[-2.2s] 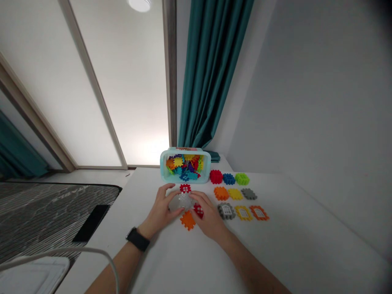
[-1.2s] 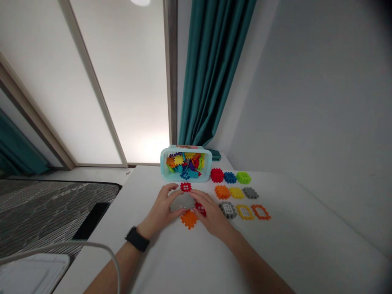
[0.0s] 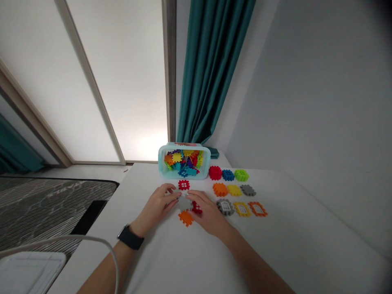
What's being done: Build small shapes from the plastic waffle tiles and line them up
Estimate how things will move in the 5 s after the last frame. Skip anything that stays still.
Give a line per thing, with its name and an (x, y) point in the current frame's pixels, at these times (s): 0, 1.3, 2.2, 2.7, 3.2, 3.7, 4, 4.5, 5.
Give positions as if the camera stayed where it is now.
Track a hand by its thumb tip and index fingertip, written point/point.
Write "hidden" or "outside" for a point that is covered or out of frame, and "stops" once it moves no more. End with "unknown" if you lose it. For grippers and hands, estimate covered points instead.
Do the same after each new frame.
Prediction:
left hand: (175, 200)/(183, 196) (178, 207)/(182, 191) (180, 201)/(181, 205) (181, 199)/(180, 207) (179, 196)/(179, 201) (181, 200)/(183, 201) (180, 203)/(184, 203) (184, 209)/(181, 192) (187, 209)/(183, 193)
right hand: (192, 211)/(184, 199) (192, 207)/(188, 203) (194, 200)/(190, 201) (193, 197)/(191, 202) (192, 200)/(193, 201) (195, 202)/(191, 202) (196, 204)/(191, 203) (191, 209)/(187, 199) (194, 208)/(189, 201)

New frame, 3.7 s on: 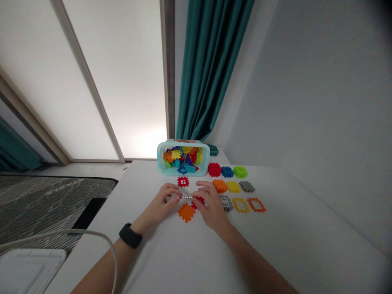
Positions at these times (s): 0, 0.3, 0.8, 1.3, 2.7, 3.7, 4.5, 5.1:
gray solid waffle tile: (187, 198) (187, 199) (181, 196) (184, 195) (249, 184) stops
left hand: (179, 196)/(182, 198) (179, 200)/(183, 200) (183, 205)/(180, 189) (186, 206)/(182, 189) (215, 203)/(217, 199) stops
right hand: (194, 198)/(190, 198) (195, 200)/(190, 200) (190, 205)/(186, 196) (193, 204)/(188, 197) (254, 190)/(252, 185) (252, 192)/(250, 186) (252, 193)/(249, 186) (251, 193)/(246, 185)

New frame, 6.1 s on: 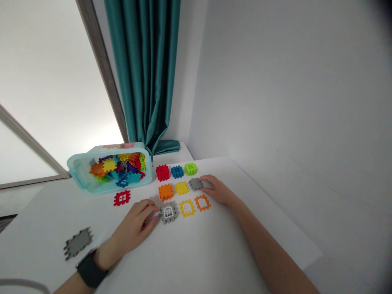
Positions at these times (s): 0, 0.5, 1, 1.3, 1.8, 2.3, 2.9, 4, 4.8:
red window waffle tile: (142, 221) (142, 221) (142, 221) (142, 221) (140, 219) (131, 225) (122, 228) (123, 220) (127, 217)
left hand: (156, 218)/(160, 212) (154, 215)/(159, 211) (121, 220)/(127, 217) (106, 235)/(113, 230) (107, 240)/(112, 239) (109, 239)/(117, 227) (105, 238)/(110, 237) (110, 237)/(108, 218) (109, 232)/(107, 228)
right hand: (203, 189)/(199, 182) (199, 189)/(193, 184) (164, 205)/(157, 202) (142, 220)/(134, 217) (136, 230)/(130, 228) (132, 237)/(122, 229) (121, 236)/(112, 239) (126, 231)/(116, 222) (128, 231)/(119, 225)

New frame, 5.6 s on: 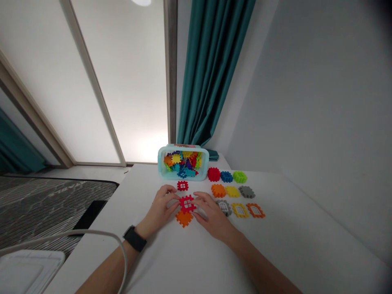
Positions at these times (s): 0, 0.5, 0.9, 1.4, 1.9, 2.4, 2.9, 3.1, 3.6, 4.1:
red window waffle tile: (187, 204) (188, 206) (190, 201) (188, 207) (190, 205) (191, 204) (195, 203) (201, 196) (217, 172) (215, 172)
left hand: (178, 202)/(181, 203) (177, 201)/(180, 203) (182, 199)/(183, 204) (181, 199)/(182, 207) (185, 214)/(186, 199) (187, 211)/(186, 199) (189, 211)/(190, 197) (196, 205)/(197, 191) (209, 197)/(208, 193) (207, 198)/(208, 195)
right hand: (196, 213)/(189, 204) (195, 216)/(189, 209) (194, 211)/(190, 205) (193, 215)/(188, 207) (194, 213)/(191, 205) (198, 211)/(191, 206) (200, 210)/(195, 206) (206, 204)/(200, 198) (222, 180)/(218, 175) (220, 174)/(216, 170)

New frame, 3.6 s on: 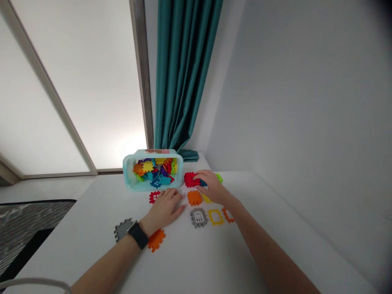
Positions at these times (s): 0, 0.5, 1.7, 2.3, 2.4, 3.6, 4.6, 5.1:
red window waffle tile: (192, 178) (192, 175) (192, 176) (192, 176) (192, 176) (186, 171) stops
red window waffle tile: (156, 197) (156, 197) (156, 197) (156, 197) (156, 197) (155, 197) (158, 201) (169, 189)
left hand: (183, 207)/(183, 202) (182, 209)/(184, 204) (182, 208)/(184, 204) (182, 208)/(184, 204) (182, 209)/(184, 204) (146, 206)/(150, 195) (150, 207)/(152, 200) (161, 196)/(164, 188)
right hand: (197, 186)/(193, 181) (196, 179)/(192, 175) (195, 181)/(191, 176) (195, 181)/(191, 176) (195, 181)/(191, 176) (173, 214)/(168, 211) (173, 213)/(169, 212) (178, 193)/(170, 189)

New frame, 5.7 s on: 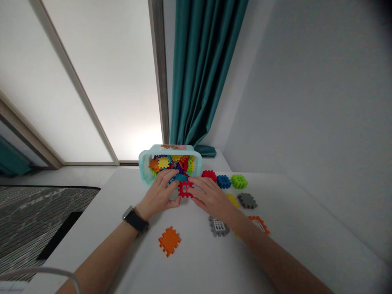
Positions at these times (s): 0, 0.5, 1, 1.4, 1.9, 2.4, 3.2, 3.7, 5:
red window waffle tile: (186, 189) (189, 185) (191, 187) (193, 189) (192, 188) (196, 195) (194, 189) stops
left hand: (178, 195)/(179, 187) (182, 191)/(182, 184) (185, 184)/(186, 187) (190, 194)/(188, 180) (193, 201)/(186, 188) (192, 202)/(192, 188) (187, 191)/(186, 187) (190, 194)/(188, 181) (188, 195)/(187, 182)
right hand: (193, 197)/(185, 193) (200, 192)/(190, 191) (197, 186)/(191, 182) (197, 186)/(192, 182) (198, 186)/(196, 182) (197, 188)/(199, 189) (199, 188)/(193, 180) (195, 186)/(199, 183) (197, 196)/(192, 191)

